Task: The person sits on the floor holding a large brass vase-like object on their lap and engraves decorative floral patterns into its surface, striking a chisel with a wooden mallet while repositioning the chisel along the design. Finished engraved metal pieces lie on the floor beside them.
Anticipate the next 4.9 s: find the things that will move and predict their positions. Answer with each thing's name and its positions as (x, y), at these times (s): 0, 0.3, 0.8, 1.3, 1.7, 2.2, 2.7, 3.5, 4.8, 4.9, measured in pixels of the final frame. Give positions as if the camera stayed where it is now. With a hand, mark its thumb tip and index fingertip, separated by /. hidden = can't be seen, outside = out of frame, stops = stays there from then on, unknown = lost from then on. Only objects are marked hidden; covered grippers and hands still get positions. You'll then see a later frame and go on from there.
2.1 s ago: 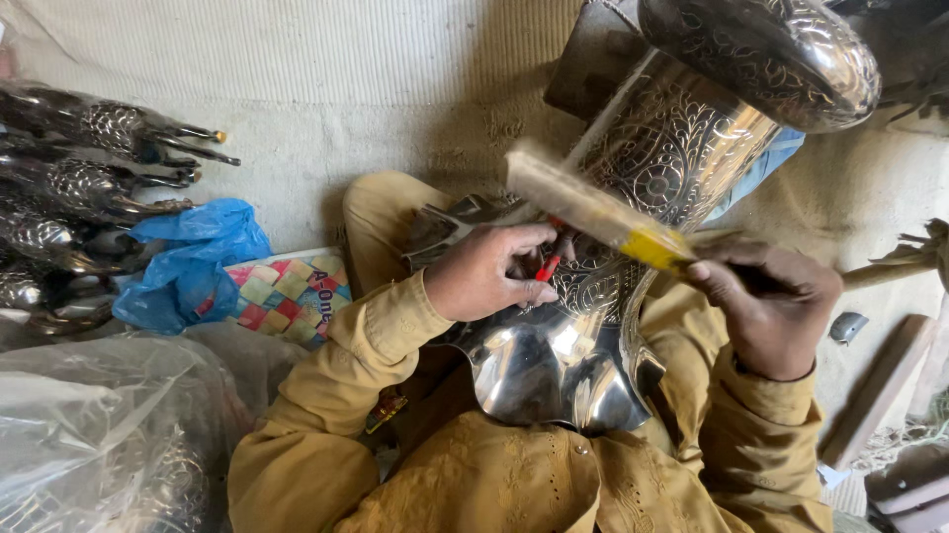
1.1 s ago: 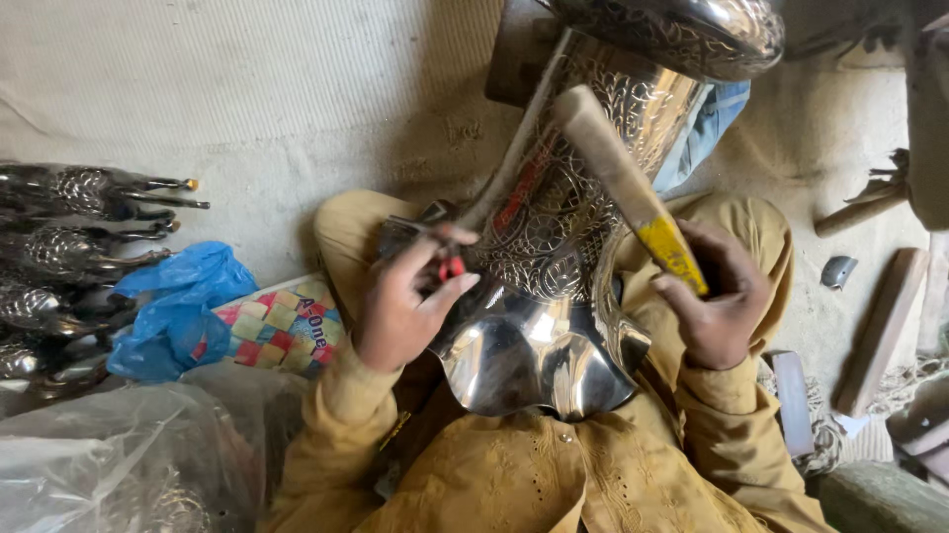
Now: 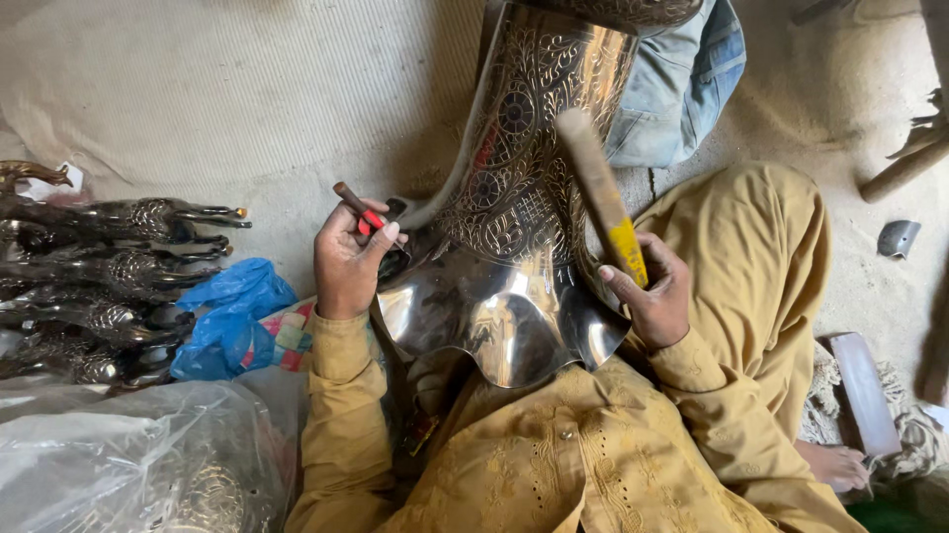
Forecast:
large engraved brass vase: (537, 148) (530, 148) (545, 154) (556, 161) (554, 157) (539, 153) stops
small chisel with red grip: (365, 215) (352, 208) (411, 208) (479, 184) (487, 209) (506, 217) (533, 238) (529, 245) (536, 258) (539, 260)
wooden mallet stick with yellow band: (605, 201) (651, 186) (658, 177) (646, 189) (625, 196) (613, 206) (611, 204) (595, 210) (602, 215) (631, 184)
left hand: (394, 225)/(385, 208) (383, 214)/(370, 197) (428, 215)/(419, 198) (494, 203)/(490, 179) (502, 234)/(503, 197) (516, 244)/(520, 205) (546, 269)/(543, 213) (537, 266)/(534, 217) (542, 285)/(544, 234) (540, 289)/(549, 237)
right hand: (603, 269)/(612, 243) (632, 256)/(642, 237) (641, 248)/(651, 231) (639, 258)/(652, 232) (630, 260)/(640, 230) (639, 269)/(642, 240) (641, 264)/(645, 237) (653, 247)/(660, 207) (660, 256)/(664, 224) (655, 261)/(658, 231)

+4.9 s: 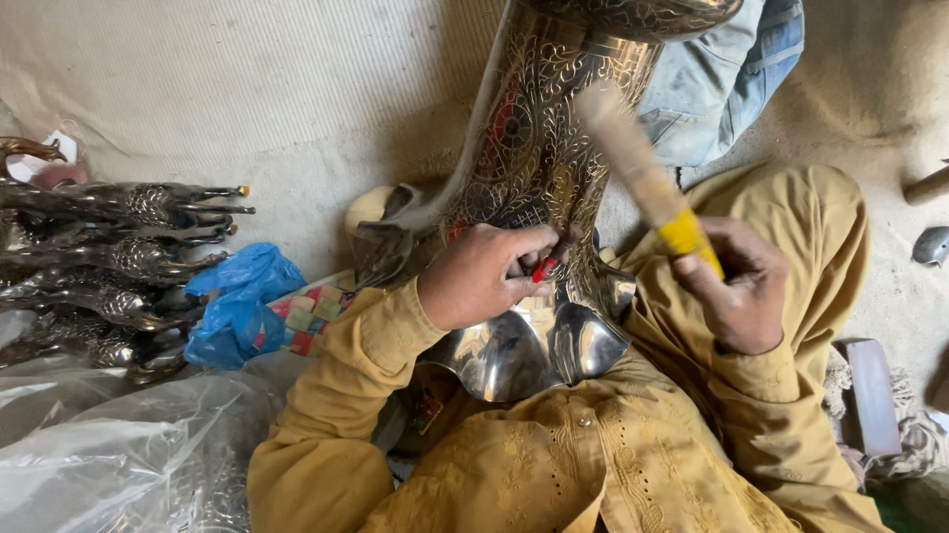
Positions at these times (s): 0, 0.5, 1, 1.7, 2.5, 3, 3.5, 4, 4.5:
small chisel with red grip: (547, 265) (536, 246) (545, 255) (542, 255) (540, 256) (540, 258) (542, 263) (524, 251) (526, 255)
wooden mallet stick with yellow band: (651, 184) (631, 189) (614, 219) (641, 199) (613, 212) (627, 204) (655, 188) (627, 190) (608, 195)
left hand: (547, 296)/(558, 240) (541, 271)/(548, 213) (549, 284)/(560, 225) (548, 285)/(551, 228) (547, 284)/(547, 231) (545, 288)/(548, 233) (548, 293)/(549, 236) (544, 274)/(532, 237) (541, 270)/(524, 244)
right hand: (668, 269)/(675, 235) (667, 256)/(671, 225) (670, 260)/(676, 228) (679, 256)/(679, 225) (668, 266)/(677, 225) (675, 258)/(682, 215) (675, 266)/(675, 225) (663, 262)/(680, 207) (675, 264)/(692, 219)

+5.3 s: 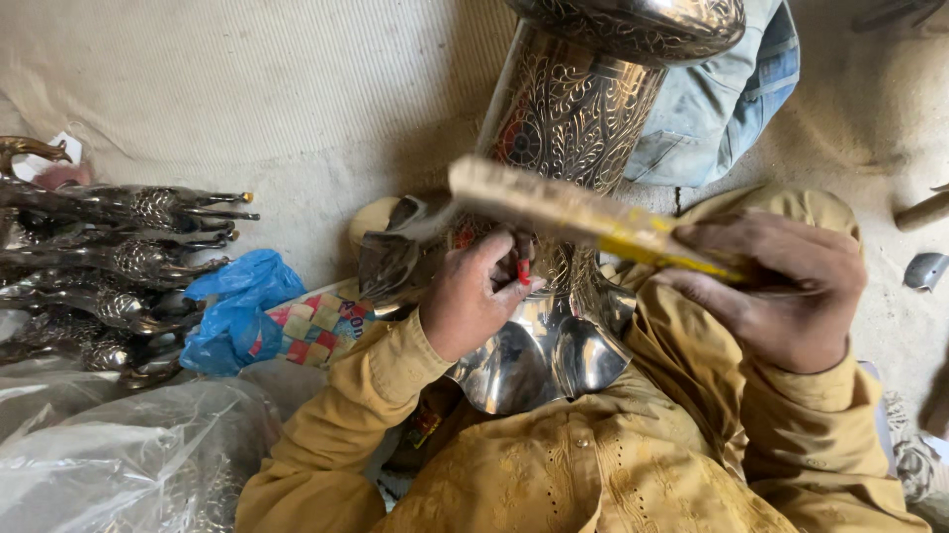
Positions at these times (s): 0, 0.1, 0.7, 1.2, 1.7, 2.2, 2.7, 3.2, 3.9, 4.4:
small chisel with red grip: (523, 266) (525, 268) (525, 268) (528, 271) (527, 271) (530, 276) (527, 277) (547, 268) (560, 273) (547, 268)
wooden mallet stick with yellow band: (593, 219) (593, 200) (604, 191) (592, 233) (602, 200) (596, 231) (601, 236) (656, 220) (624, 238) (647, 220)
left hand: (540, 284)/(524, 261) (541, 286)/(524, 262) (540, 285)/(525, 262) (542, 289)/(529, 258) (541, 293)/(536, 257) (545, 296)/(532, 267) (543, 302)/(537, 268) (557, 290)/(559, 235) (560, 295)/(577, 253) (554, 289)/(561, 240)
right hand: (664, 268)/(688, 231) (671, 284)/(688, 241) (666, 270)/(687, 239) (661, 271)/(684, 236) (667, 262)/(694, 219) (664, 275)/(685, 232) (671, 285)/(693, 242) (657, 297)/(667, 254) (661, 281)/(658, 264) (656, 268)/(661, 258)

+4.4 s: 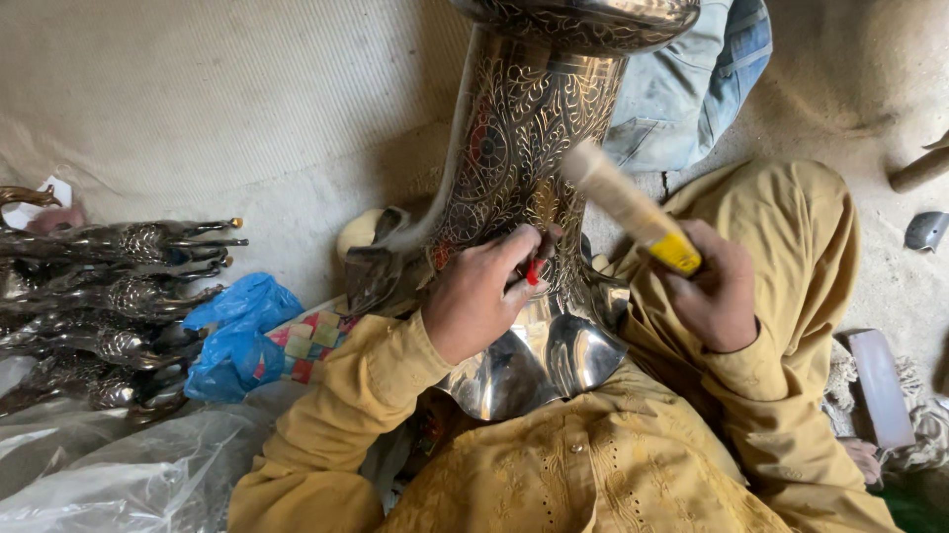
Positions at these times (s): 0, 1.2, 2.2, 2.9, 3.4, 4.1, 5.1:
small chisel with red grip: (535, 268) (529, 271) (433, 213) (488, 239) (512, 250) (509, 249) (520, 268)
wooden mallet stick with yellow band: (633, 209) (588, 199) (775, 187) (696, 167) (618, 185) (599, 197) (591, 220)
left hand: (545, 288)/(546, 238) (540, 290)/(532, 249) (473, 232)/(454, 208) (504, 271)/(502, 219) (519, 283)/(535, 227) (515, 288)/(517, 240) (513, 306)/(535, 252)
right hand: (647, 257)/(650, 246) (659, 235)/(653, 197) (687, 233)/(695, 217) (658, 249)/(665, 228) (635, 249)/(634, 227) (634, 244)/(638, 231) (630, 266)/(623, 250)

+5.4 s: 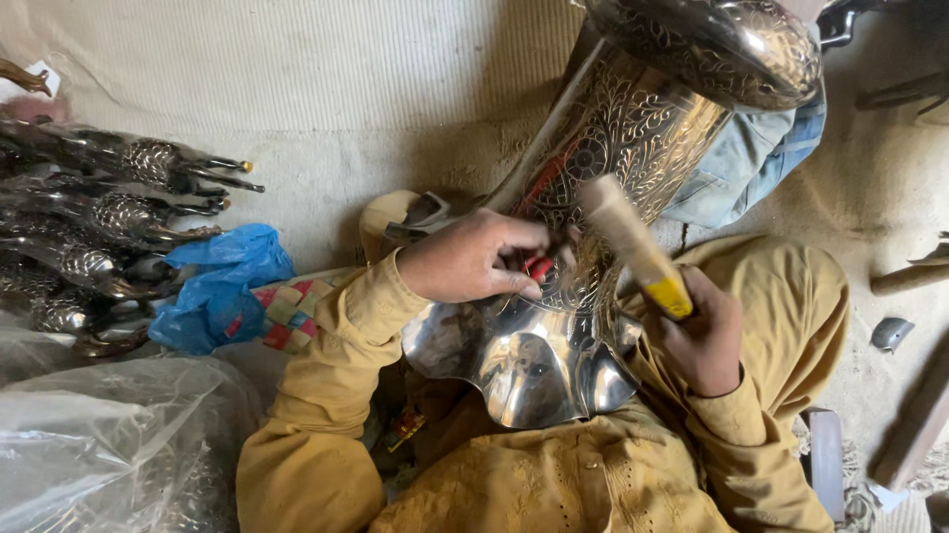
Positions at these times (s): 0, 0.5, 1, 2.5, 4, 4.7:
small chisel with red grip: (544, 265) (544, 264) (547, 264) (543, 270) (539, 278) (526, 254)
wooden mallet stick with yellow band: (638, 249) (630, 245) (677, 234) (661, 241) (617, 253) (614, 222)
left hand: (538, 304)/(560, 258) (542, 296)/(573, 239) (540, 298)/(565, 238) (534, 305)/(559, 247) (532, 314)/(558, 251) (539, 282)/(541, 230)
right hand: (641, 302)/(641, 292) (658, 291)/(663, 285) (653, 292)/(655, 284) (651, 295)/(648, 287) (644, 305)/(637, 284) (686, 263)/(700, 235)

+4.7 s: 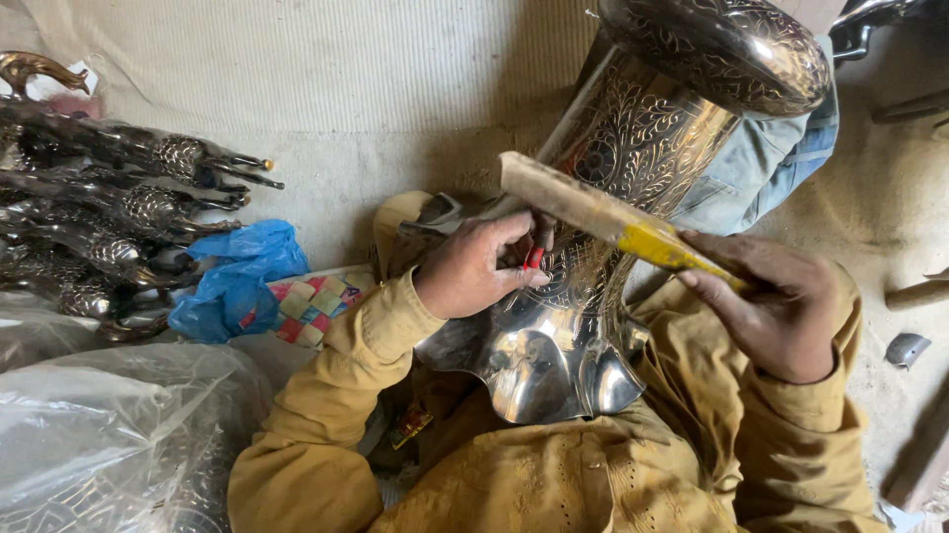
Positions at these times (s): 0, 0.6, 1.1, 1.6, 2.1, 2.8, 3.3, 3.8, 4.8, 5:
small chisel with red grip: (535, 255) (530, 252) (533, 253) (534, 255) (535, 257) (535, 259) (536, 259) (538, 265) (542, 260) (569, 271)
wooden mallet stick with yellow band: (623, 225) (600, 197) (618, 189) (629, 180) (608, 218) (615, 218) (639, 191) (616, 232) (678, 246) (686, 257)
left hand: (547, 283)/(551, 232) (542, 279)/(541, 236) (542, 284)/(547, 238) (543, 284)/(550, 242) (546, 286)/(555, 249) (543, 289)/(549, 234) (539, 290)/(553, 249) (542, 296)/(559, 258) (554, 289)/(566, 255) (563, 293)/(595, 241)
right hand: (694, 267)/(709, 240) (674, 246)/(687, 217) (687, 237)/(702, 213) (680, 251)/(691, 231) (678, 252)/(691, 233) (690, 255)/(698, 237) (691, 258)/(704, 237) (688, 269)/(703, 248) (703, 320)/(725, 279) (666, 316)/(682, 290)

